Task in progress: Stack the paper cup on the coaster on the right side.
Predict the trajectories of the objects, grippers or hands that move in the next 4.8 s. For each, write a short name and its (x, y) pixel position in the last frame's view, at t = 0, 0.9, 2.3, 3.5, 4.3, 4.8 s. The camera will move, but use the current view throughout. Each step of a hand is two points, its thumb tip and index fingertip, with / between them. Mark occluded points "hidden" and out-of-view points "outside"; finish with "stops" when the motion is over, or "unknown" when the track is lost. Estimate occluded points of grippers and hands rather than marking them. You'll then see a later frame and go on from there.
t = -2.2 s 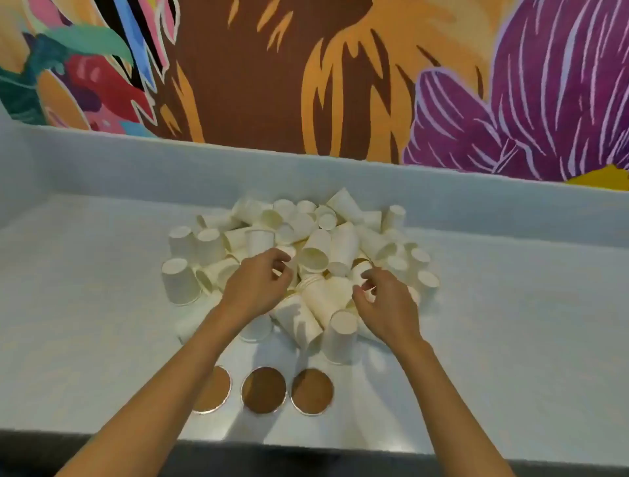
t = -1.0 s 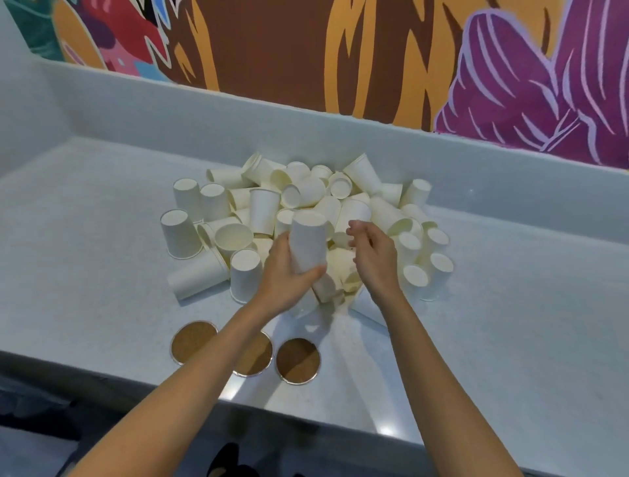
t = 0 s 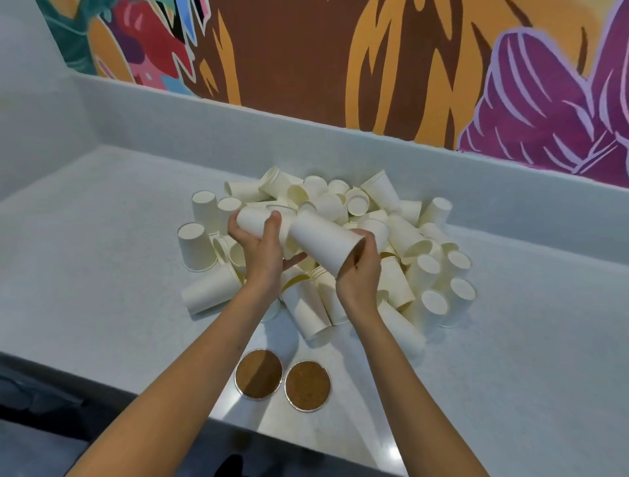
white paper cup stack: (263, 223) (309, 259) (336, 290) (321, 362) (332, 361) (332, 361)
round brown coaster: (258, 374) (258, 374) (258, 374) (277, 366) (284, 363) (284, 363)
round brown coaster: (308, 385) (308, 385) (308, 385) (317, 391) (328, 392) (328, 392)
left hand: (276, 216)/(243, 210) (315, 236)/(284, 239) (324, 281)/(344, 262) (286, 387)/(299, 348) (291, 311)/(310, 302) (308, 260)/(317, 255)
right hand: (346, 247)/(346, 234) (376, 346)/(382, 308) (377, 292)/(368, 285) (296, 393)/(324, 358) (367, 371)/(364, 330) (333, 265)/(331, 255)

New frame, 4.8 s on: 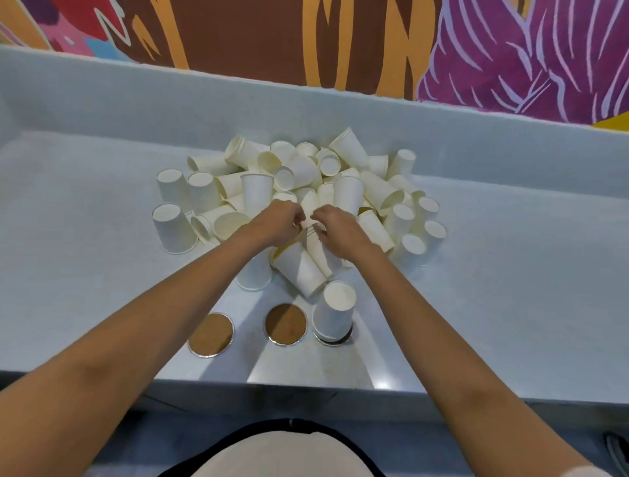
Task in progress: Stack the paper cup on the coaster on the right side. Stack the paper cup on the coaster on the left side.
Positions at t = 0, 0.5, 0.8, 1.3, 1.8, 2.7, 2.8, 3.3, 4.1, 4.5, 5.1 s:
white paper cup stack: (322, 250) (320, 240) (320, 210) (302, 190) (293, 203) (289, 219) (281, 222) (249, 276) (213, 313) (210, 311) (216, 305)
round brown coaster: (285, 324) (285, 324) (285, 324) (285, 324) (285, 324) (285, 324) (285, 324) (285, 324) (285, 324) (285, 324) (269, 324)
left hand: (294, 224)/(301, 218) (314, 220)/(312, 219) (305, 197)/(301, 194) (304, 216)/(289, 178) (298, 225)/(275, 190) (272, 207)/(268, 194) (260, 210)/(261, 196) (215, 262)/(232, 250) (203, 347)/(208, 313) (202, 344)/(204, 311) (219, 346)/(207, 310)
right hand: (319, 226)/(314, 217) (319, 233)/(324, 222) (319, 228)/(334, 200) (336, 174)/(342, 170) (333, 206)/(360, 191) (294, 201)/(306, 192) (277, 213)/(305, 194) (225, 286)/(270, 254) (195, 336)/(224, 290) (196, 350)/(213, 300) (250, 345)/(253, 327)

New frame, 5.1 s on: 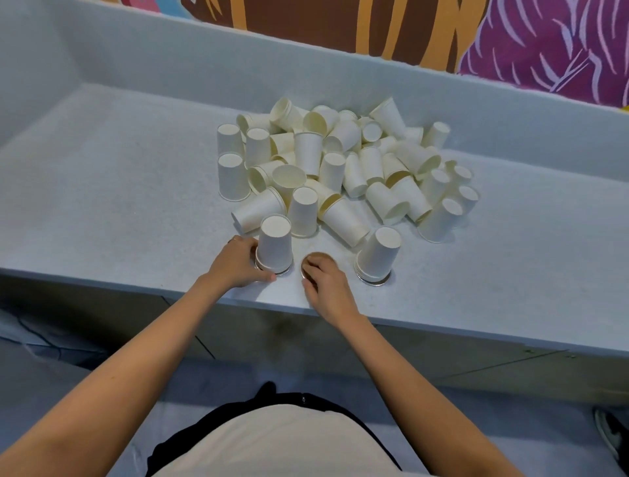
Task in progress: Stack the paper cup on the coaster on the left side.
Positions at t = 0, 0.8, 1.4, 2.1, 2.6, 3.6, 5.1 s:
white paper cup stack: hidden hidden hidden (325, 117) (332, 65) (320, 74) (339, 69)
left hand: (279, 276)/(266, 247) (275, 130)/(274, 123) (306, 99)/(305, 99) (332, 99)/(328, 90) (344, 86)/(321, 42) (332, 91)/(310, 56) (352, 56)/(339, 65)
right hand: (304, 278)/(305, 265) (315, 136)/(322, 122) (362, 112)/(364, 102) (379, 93)/(375, 86) (359, 54)/(355, 53) (350, 91)/(346, 92) (364, 94)/(359, 88)

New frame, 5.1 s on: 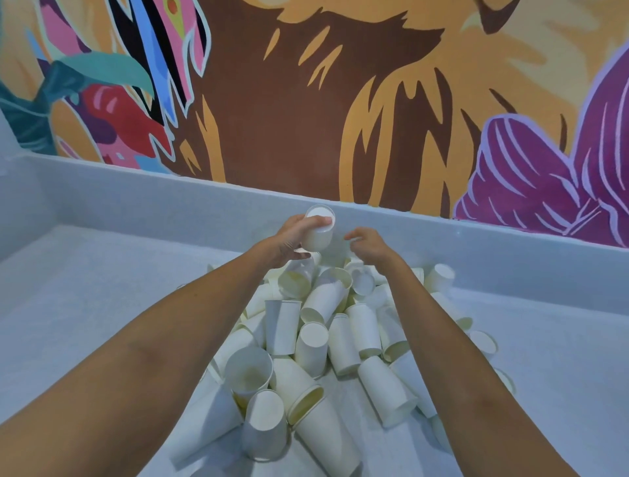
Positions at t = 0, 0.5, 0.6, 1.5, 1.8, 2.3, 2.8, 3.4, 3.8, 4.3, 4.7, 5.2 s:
white paper cup stack: (317, 228) (313, 231) (310, 239) (334, 233) (337, 246) (344, 341) outside outside outside outside stops
left hand: (330, 220)/(318, 221) (324, 220)/(297, 215) (318, 225)/(297, 220) (324, 226)/(313, 228) (319, 244)/(325, 248) (309, 348)/(320, 346) outside/(270, 450) outside/(244, 467) outside/(241, 462) outside/(222, 439) outside/(220, 473) outside
right hand: (350, 246)/(344, 238) (346, 294)/(354, 264) (344, 291)/(354, 264) (352, 223)/(351, 221) (336, 239)/(376, 222) (311, 349)/(357, 317) outside/(320, 468) outside outside outside outside outside

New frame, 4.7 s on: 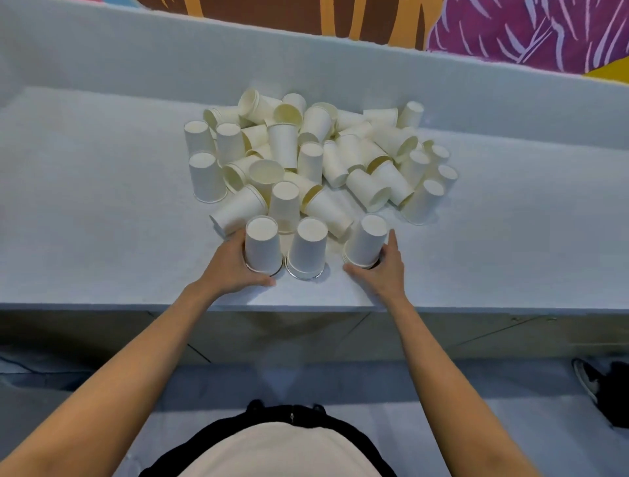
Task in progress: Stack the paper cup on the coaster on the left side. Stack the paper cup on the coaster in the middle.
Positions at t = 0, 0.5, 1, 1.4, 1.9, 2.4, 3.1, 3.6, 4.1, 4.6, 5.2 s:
white paper cup stack: (366, 241) (354, 245) stops
white paper cup stack: (368, 190) (368, 190) (368, 190) (368, 190) (368, 190) (368, 190) (353, 151) (330, 145) (324, 140) (339, 139) (349, 147)
round brown coaster: (363, 264) (352, 268) (351, 269) (350, 271) stops
left hand: (280, 280)/(262, 228) (283, 274)/(267, 228) (281, 277)/(267, 228) (282, 277)/(265, 228) (220, 249)/(238, 215) (312, 168)/(318, 158) (363, 125)/(348, 135) (340, 115)/(319, 123) (315, 108)/(305, 119) (353, 133)/(340, 136) (363, 157)/(356, 120)
right hand: (342, 265)/(390, 230) (333, 270)/(357, 247) (332, 271)/(355, 247) (333, 272)/(359, 246) (363, 261)/(363, 232) (362, 196)/(385, 174) (348, 154)/(362, 140) (373, 188)/(369, 175) (381, 125)/(379, 138) (370, 133)/(360, 132) (410, 190)/(414, 178)

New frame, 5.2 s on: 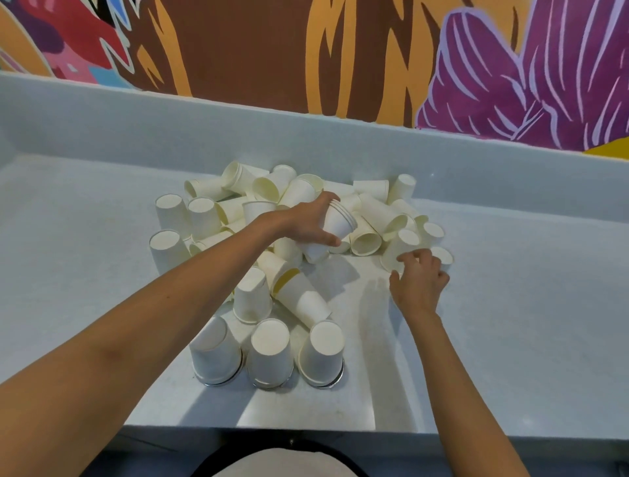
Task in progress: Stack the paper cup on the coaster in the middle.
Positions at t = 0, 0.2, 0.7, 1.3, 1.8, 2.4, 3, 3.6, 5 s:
white paper cup stack: (321, 352) (321, 352) (321, 352) (321, 352) (321, 352) (321, 352) (321, 352) (321, 352) (319, 372)
white paper cup stack: (330, 226) (341, 230) (351, 250) (332, 228) (326, 221) (317, 207) (341, 222) (347, 265) (327, 338)
left hand: (341, 242)/(336, 200) (353, 246)/(349, 203) (340, 268)/(362, 223) (338, 251)/(347, 200) (345, 233)/(333, 196) (325, 233)/(318, 175) (320, 250)/(332, 202) (343, 251)/(359, 240) (328, 359)/(352, 329)
right hand: (399, 275)/(403, 261) (375, 279)/(396, 252) (361, 276)/(374, 240) (359, 231)/(352, 220) (380, 242)/(387, 225) (369, 197)/(363, 192) (353, 236)/(358, 203) (330, 282)/(353, 257) (306, 394)/(330, 327)

